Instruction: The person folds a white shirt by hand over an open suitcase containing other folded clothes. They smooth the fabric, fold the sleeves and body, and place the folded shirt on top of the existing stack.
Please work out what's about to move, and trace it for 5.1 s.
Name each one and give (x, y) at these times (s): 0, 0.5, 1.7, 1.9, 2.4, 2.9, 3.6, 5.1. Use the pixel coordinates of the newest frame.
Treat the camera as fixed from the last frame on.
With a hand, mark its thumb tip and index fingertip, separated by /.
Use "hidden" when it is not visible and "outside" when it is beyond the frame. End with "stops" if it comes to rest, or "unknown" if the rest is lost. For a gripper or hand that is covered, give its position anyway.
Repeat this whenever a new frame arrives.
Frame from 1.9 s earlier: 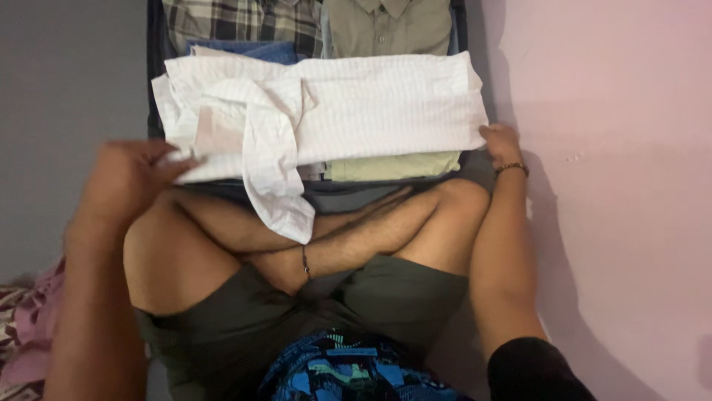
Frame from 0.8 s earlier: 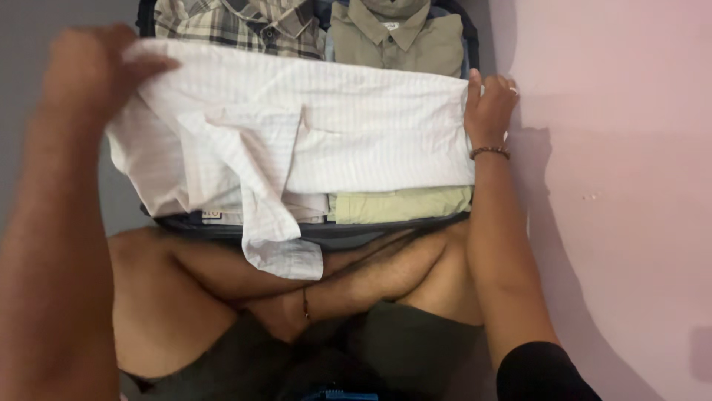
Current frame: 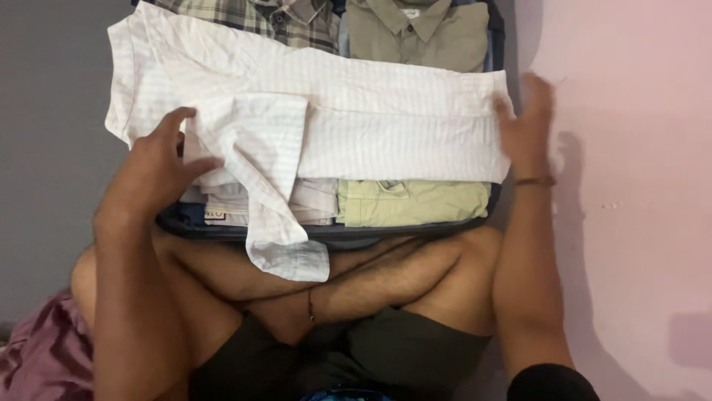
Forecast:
white striped button shirt: (309, 120) (302, 134) (296, 140) (291, 138) (296, 132) (294, 127) (291, 128) (327, 134)
left hand: (218, 161)/(187, 108) (204, 160)/(172, 113) (233, 146)/(235, 129) (223, 145)/(217, 132) (160, 128)/(161, 111) (272, 159)/(249, 113) (249, 138)/(208, 92) (260, 127)/(251, 120)
right hand: (490, 101)/(516, 80) (295, 247)/(309, 215) (258, 306)/(264, 295) (297, 193)/(295, 175) (307, 182)/(313, 139) (309, 123)/(318, 107) (295, 109)/(299, 110) (505, 140)/(518, 126)

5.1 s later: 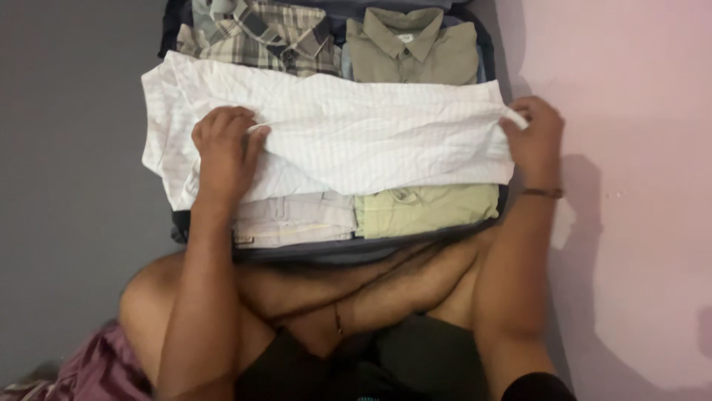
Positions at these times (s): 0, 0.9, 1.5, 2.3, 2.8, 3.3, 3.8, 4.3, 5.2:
white striped button shirt: (328, 134) (327, 133) (333, 133) (324, 131) (331, 130) (327, 131) (328, 130) (331, 132) (348, 135)
left hand: (266, 132)/(257, 126) (357, 197)/(364, 147) (321, 160)/(284, 117) (330, 154)/(294, 100) (290, 128)/(244, 93) (293, 130)/(247, 88) (290, 130)/(250, 89) (337, 155)/(319, 109) (335, 153)/(319, 110)
right hand: (502, 123)/(512, 109) (409, 159)/(424, 123) (444, 138)/(483, 105) (431, 136)/(474, 100) (471, 115)/(497, 89) (510, 97)/(524, 80) (520, 99)/(529, 78) (477, 126)/(520, 103) (517, 121)/(544, 93)

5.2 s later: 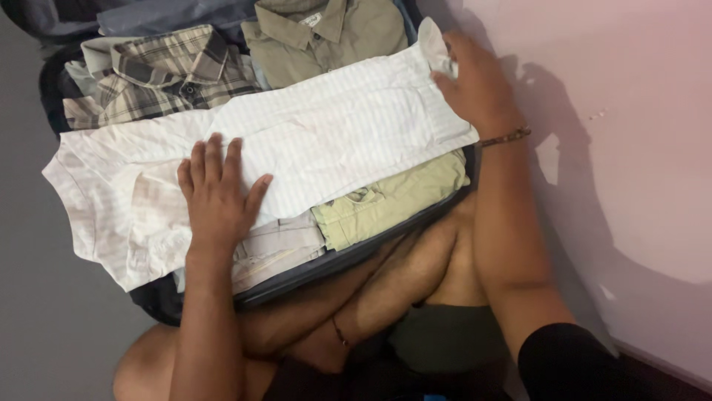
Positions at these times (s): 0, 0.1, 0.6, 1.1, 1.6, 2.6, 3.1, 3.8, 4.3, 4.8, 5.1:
white striped button shirt: (273, 154) (274, 150) (274, 148) (269, 150) (271, 143) (278, 138) (277, 147) (275, 157) (274, 167) (269, 170) (268, 169)
left hand: (267, 176)/(234, 141) (271, 176)/(239, 139) (405, 132)/(384, 96) (382, 81)/(385, 57) (412, 76)/(378, 48) (428, 64)/(424, 46) (426, 66)/(422, 41) (388, 82)/(381, 90) (352, 123)/(355, 108) (325, 143)/(312, 110) (327, 128)/(337, 116)
right hand: (437, 77)/(452, 40) (432, 87)/(457, 35) (463, 90)/(471, 70) (454, 91)/(457, 35) (423, 91)/(427, 57) (436, 104)/(454, 102) (427, 106)/(442, 79) (399, 115)/(404, 69) (379, 96)/(383, 70) (336, 159)/(340, 95) (331, 177)/(329, 106)

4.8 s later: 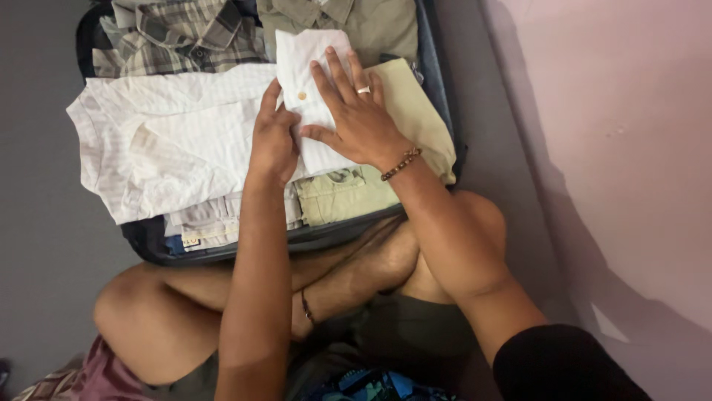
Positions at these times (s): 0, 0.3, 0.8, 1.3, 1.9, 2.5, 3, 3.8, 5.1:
white striped button shirt: (231, 134) (228, 132) (221, 136) (202, 131) (189, 133) (184, 145) (269, 173) (300, 175) (297, 164)
left hand: (295, 114)/(288, 77) (296, 98)/(312, 86) (267, 111)/(276, 98) (226, 115)/(229, 100) (229, 114)/(216, 97) (226, 122)/(223, 104) (336, 161)/(332, 135) (373, 168)/(347, 132) (379, 159)/(372, 125)
right hand: (302, 132)/(315, 64) (293, 149)/(301, 74) (276, 163)/(278, 89) (274, 161)/(274, 92) (304, 107)/(334, 67) (312, 131)/(321, 107) (403, 156)/(419, 125) (368, 146)/(383, 98) (352, 219)/(379, 174)

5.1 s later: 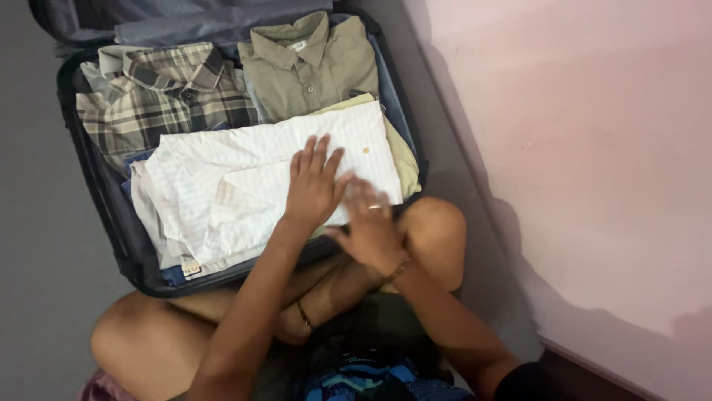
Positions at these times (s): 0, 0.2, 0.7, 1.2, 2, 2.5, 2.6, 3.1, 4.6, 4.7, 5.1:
white striped button shirt: (276, 184) (273, 187) (276, 183) (277, 186) (283, 189) (285, 190) stops
left hand: (347, 175)/(339, 147) (351, 184)/(335, 146) (362, 207)/(340, 149) (364, 207)/(339, 152) (357, 206)/(348, 169) (355, 205)/(345, 169) (356, 205)/(345, 170) (289, 220)/(255, 187) (240, 219)/(223, 207) (257, 223)/(236, 202) (278, 229)/(240, 196)
right hand: (328, 228)/(348, 187) (367, 208)/(390, 189) (389, 128)/(392, 129) (389, 126)/(394, 127) (314, 131)/(327, 126) (366, 163)/(384, 139) (372, 177)/(391, 153) (372, 167)/(384, 163) (374, 171)/(387, 162) stops

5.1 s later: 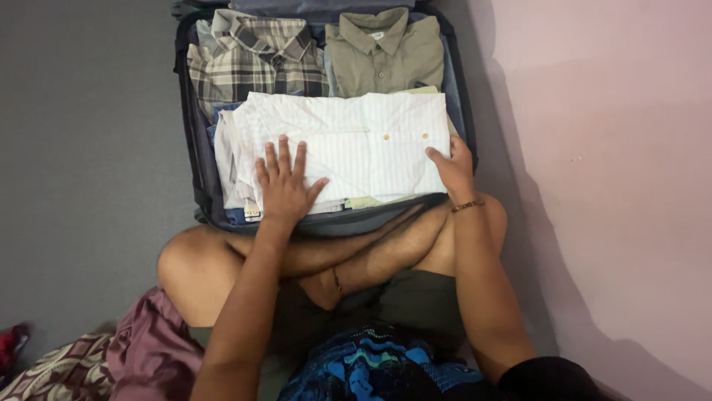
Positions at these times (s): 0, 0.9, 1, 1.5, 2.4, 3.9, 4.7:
white striped button shirt: (343, 147) (343, 148) (343, 147) (338, 145) (317, 139) (298, 141) (411, 138)
left hand: (326, 180)/(301, 142) (309, 184)/(271, 159) (312, 185)/(272, 159) (333, 208)/(274, 167) (305, 158)/(335, 147) (271, 169)/(239, 142) (301, 171)/(299, 166)
right hand: (428, 149)/(437, 139) (427, 146)/(437, 136) (426, 147)/(436, 138) (422, 145)/(437, 133) (349, 170)/(359, 123) (328, 150)/(325, 139) (367, 167)/(390, 133)

